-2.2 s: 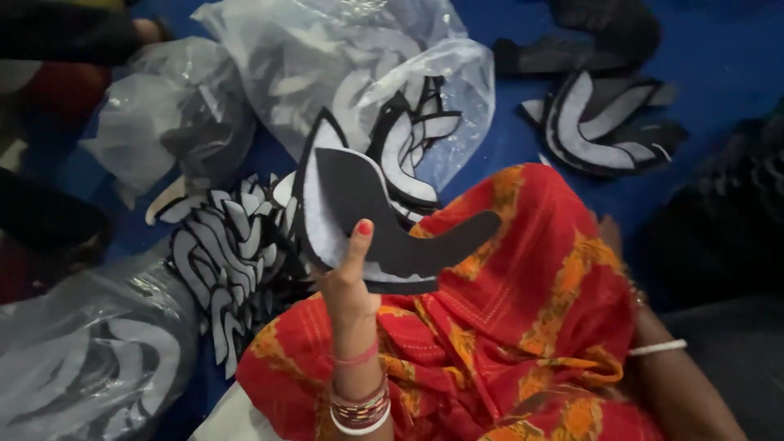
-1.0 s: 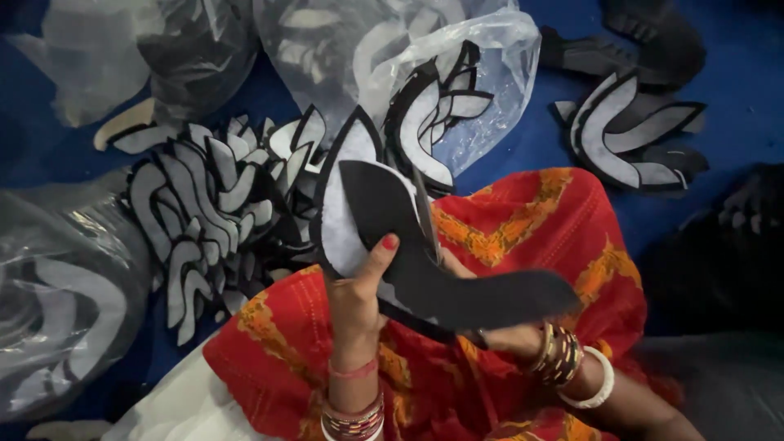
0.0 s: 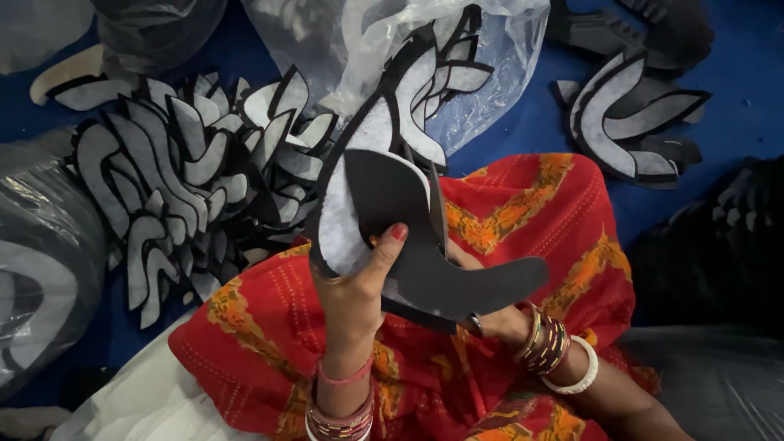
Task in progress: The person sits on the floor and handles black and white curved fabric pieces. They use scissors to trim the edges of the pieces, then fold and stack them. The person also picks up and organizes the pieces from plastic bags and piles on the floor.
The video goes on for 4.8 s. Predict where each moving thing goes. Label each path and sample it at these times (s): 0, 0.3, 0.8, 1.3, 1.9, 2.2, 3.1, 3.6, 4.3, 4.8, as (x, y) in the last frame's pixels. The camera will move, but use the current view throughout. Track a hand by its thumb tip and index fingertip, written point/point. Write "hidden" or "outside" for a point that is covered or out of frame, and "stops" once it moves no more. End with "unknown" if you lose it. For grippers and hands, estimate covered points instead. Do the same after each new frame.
metal scissors: (441, 230) (440, 230) (439, 233) (437, 241) (441, 243) (444, 246) (450, 251) (462, 259) (463, 260) (452, 262)
curved black and white fabric piece: (419, 263) (422, 264) (422, 270) (426, 279) (409, 281) (412, 284) (410, 282) (388, 274) (402, 276) (387, 278)
left hand: (399, 228)/(383, 211) (400, 232)/(384, 216) (401, 238)/(387, 216) (401, 241)/(389, 216) (392, 235)/(373, 205) (398, 238)/(375, 201) (396, 243)/(379, 212) (384, 246)/(367, 212) (398, 251)/(388, 233) (396, 248)/(385, 222)
right hand: (433, 305)/(423, 237) (432, 290)/(413, 246) (445, 283)/(416, 256) (425, 291)/(407, 263) (439, 293)/(429, 276) (437, 283)/(433, 276) (441, 298)/(442, 284) (463, 305)/(467, 294) (454, 308)/(457, 286) (462, 308)/(458, 287)

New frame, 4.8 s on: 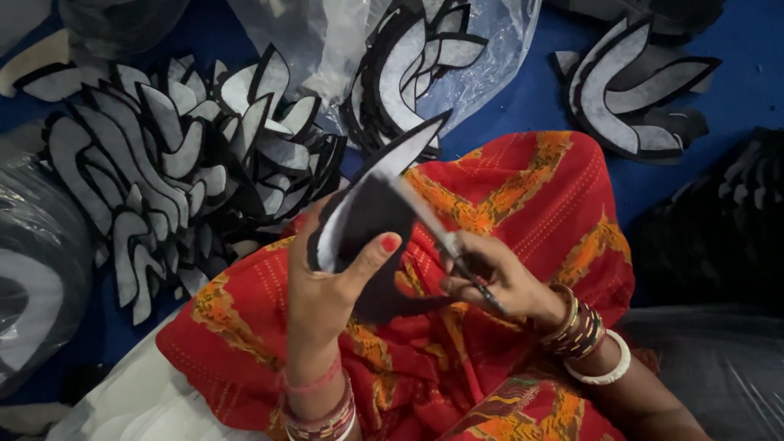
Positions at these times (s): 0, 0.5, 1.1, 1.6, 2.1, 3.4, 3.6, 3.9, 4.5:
metal scissors: (448, 245) (432, 246) (431, 246) (431, 250) (429, 251) (430, 260) (434, 254) (428, 260) (429, 264)
curved black and white fabric piece: (377, 263) (373, 264) (368, 266) (369, 271) (369, 271) (347, 276) stops
curved black and white fabric piece: (333, 220) (324, 207) (321, 209) (322, 212) (321, 212) (297, 210) (293, 214) (297, 216) (304, 216)
left hand: (387, 231)/(376, 204) (382, 221)/(365, 195) (380, 223)/(348, 188) (379, 227)/(347, 189) (379, 226)/(348, 188) (358, 229)/(324, 191) (353, 232)/(326, 197) (356, 235)/(331, 196) (358, 237)/(335, 203)
right hand: (458, 292)/(454, 270) (439, 300)/(427, 273) (438, 300)/(427, 272) (436, 306)/(427, 285) (435, 305)/(430, 286) (434, 301)/(446, 285) (434, 299)/(446, 284) (429, 307)/(438, 292) (431, 309)/(444, 294)

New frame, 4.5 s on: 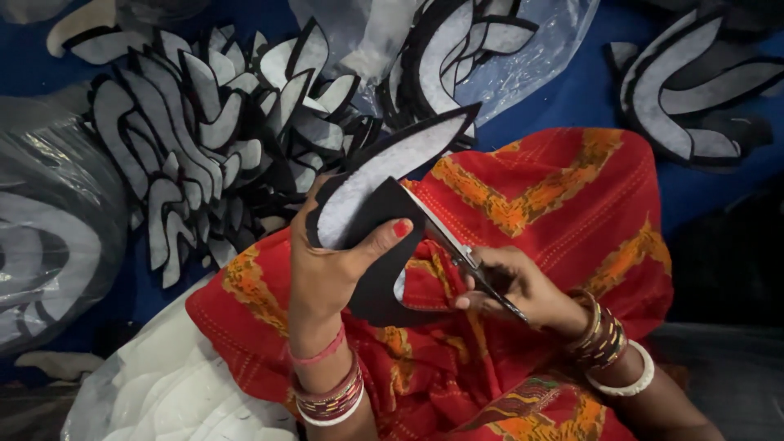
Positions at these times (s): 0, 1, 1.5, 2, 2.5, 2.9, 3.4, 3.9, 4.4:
curved black and white fabric piece: (382, 262) (368, 226) (424, 238) (329, 191) (336, 186) (341, 180) (340, 178) (339, 175) (293, 193)
curved black and white fabric piece: (349, 196) (317, 120) (313, 184) (299, 166) hidden hidden hidden hidden hidden
left hand: (400, 223)/(381, 185) (321, 167)/(330, 143) (279, 172)/(340, 149) (269, 171)/(346, 159) (289, 191)/(323, 130) (304, 195)/(301, 119) (306, 196)/(298, 117) (311, 194)/(329, 132) (257, 202)/(292, 161)
right hand: (463, 303)/(478, 289) (647, 180)/(654, 162) (442, 290)/(463, 252) (455, 246)/(396, 213) (412, 268)/(400, 203) (405, 258)/(402, 197) (401, 260)/(397, 201) (396, 263)/(390, 207) (372, 290)/(375, 207)

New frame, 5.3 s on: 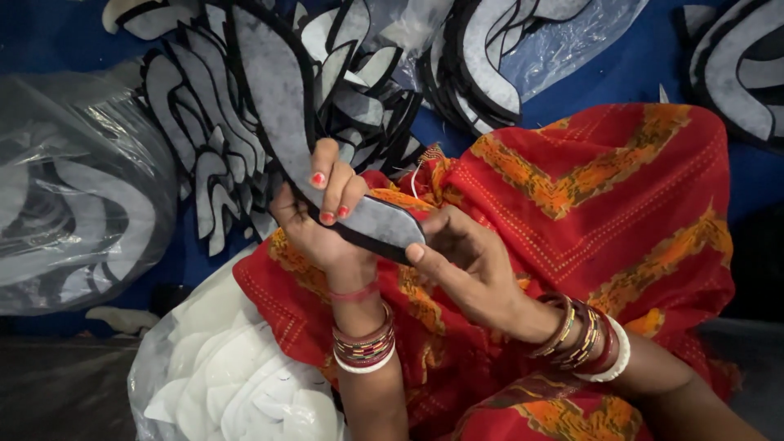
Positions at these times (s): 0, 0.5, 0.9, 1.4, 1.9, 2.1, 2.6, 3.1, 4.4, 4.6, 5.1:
curved black and white fabric piece: (300, 159) (321, 174) (363, 184) (469, 175) (347, 158) (264, 105) (208, 126) stops
curved black and white fabric piece: hidden hidden hidden hidden (306, 139) (139, 239) (169, 189) (199, 173) (309, 165) (321, 166) (326, 172)
curved black and white fabric piece: (478, 51) (478, 51) (478, 51) (478, 51) (478, 51) (478, 51) (478, 51) (478, 51) (469, 50) (484, 45) (504, 56)
left hand: (282, 180)/(305, 161) (287, 188)/(321, 157) (320, 196)/(396, 178) (459, 279)/(487, 199) (290, 203)/(345, 149) (157, 266)/(184, 201) (154, 239)/(179, 154) (187, 224)/(215, 150) (281, 191)/(327, 143) (291, 182)/(340, 152) (301, 187)/(337, 155)
right hand: (416, 252)/(422, 240) (432, 241)/(420, 216) (449, 114)/(450, 98) (540, 105)/(500, 78) (439, 35)/(443, 33) outside (167, 89)/outside (450, 42)/(446, 11) (497, 86)/(498, 75) (507, 79)/(508, 71) (492, 100)/(522, 80)

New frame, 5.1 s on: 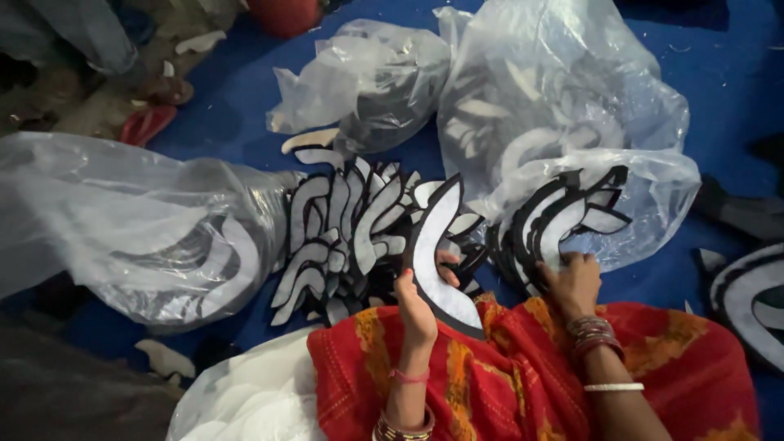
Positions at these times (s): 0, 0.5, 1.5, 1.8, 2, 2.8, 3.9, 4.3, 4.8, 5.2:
curved black and white fabric piece: (429, 263) (447, 259) hidden hidden hidden hidden hidden hidden hidden hidden
curved black and white fabric piece: (552, 235) (532, 237) (461, 254) (461, 253) (461, 252) (454, 250) (435, 259) (428, 259) (414, 255) (401, 252)
left hand: (410, 267)/(439, 255) (424, 264)/(451, 247) (433, 258)/(468, 235) (433, 269)/(477, 258) (432, 264)/(481, 255) (427, 265)/(470, 252) (410, 261)/(444, 243) (404, 262)/(432, 239) (391, 259)/(418, 236) (379, 257)/(401, 232)
right hand: (540, 263)/(564, 256) (540, 271)/(545, 252) (475, 293)/(476, 267) (473, 295)/(477, 272) (472, 294)/(472, 273) (465, 300)/(466, 270) (453, 319)/(467, 271) (453, 323)/(471, 274) (446, 319)/(466, 271) (446, 326)/(460, 270)

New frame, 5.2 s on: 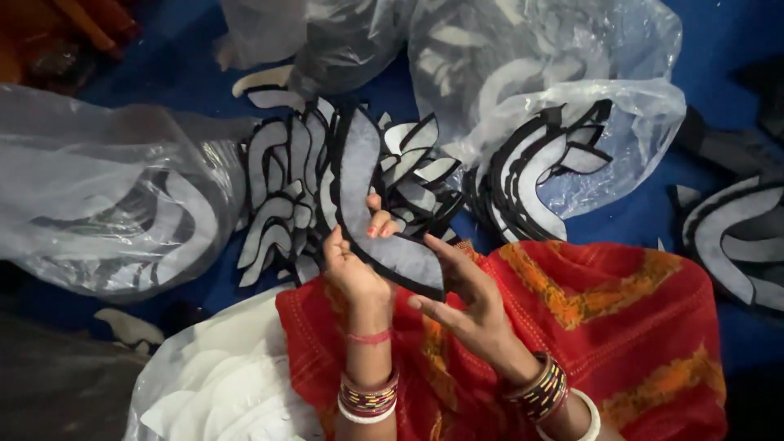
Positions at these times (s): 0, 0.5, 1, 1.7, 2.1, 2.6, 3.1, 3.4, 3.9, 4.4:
curved black and white fabric piece: (361, 220) (358, 213) (351, 209) (361, 213) (378, 206) (384, 210) (387, 206) (377, 216) (421, 237) (423, 233)
left hand: (337, 226)/(361, 195) (343, 223)/(366, 191) (337, 223)/(360, 196) (340, 224)/(365, 208) (348, 218)/(388, 199) (353, 221)/(390, 197) (354, 225)/(396, 206) (346, 226)/(394, 215) (384, 227)/(437, 229) (387, 231)/(430, 222)
right hand: (415, 303)/(430, 237) (418, 305)/(424, 239) (438, 297)/(430, 247) (449, 282)/(445, 278) (460, 275)/(456, 274) (460, 275)/(457, 274) (463, 274)/(457, 273) (452, 278)/(447, 279) (483, 177)/(499, 145) (484, 157)/(491, 126)

